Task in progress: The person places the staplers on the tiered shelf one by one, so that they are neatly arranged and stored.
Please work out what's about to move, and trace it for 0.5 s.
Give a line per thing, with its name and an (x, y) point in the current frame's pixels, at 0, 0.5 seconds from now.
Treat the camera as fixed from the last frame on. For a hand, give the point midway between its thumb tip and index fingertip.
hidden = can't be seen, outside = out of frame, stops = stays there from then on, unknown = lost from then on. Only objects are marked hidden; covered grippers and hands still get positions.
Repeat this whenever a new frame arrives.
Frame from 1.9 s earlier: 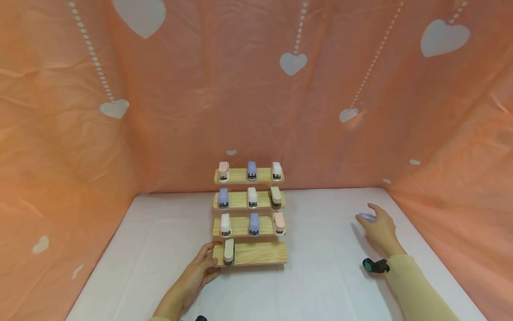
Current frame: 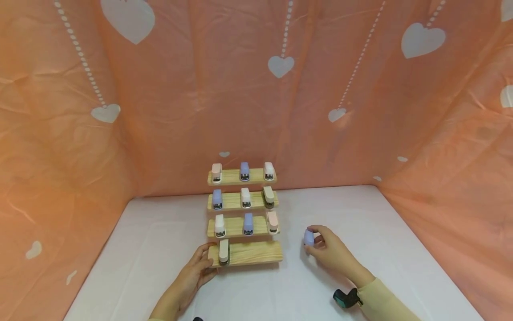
small purple stapler: (309, 239) (280, 252)
right hand: (303, 240) (276, 254)

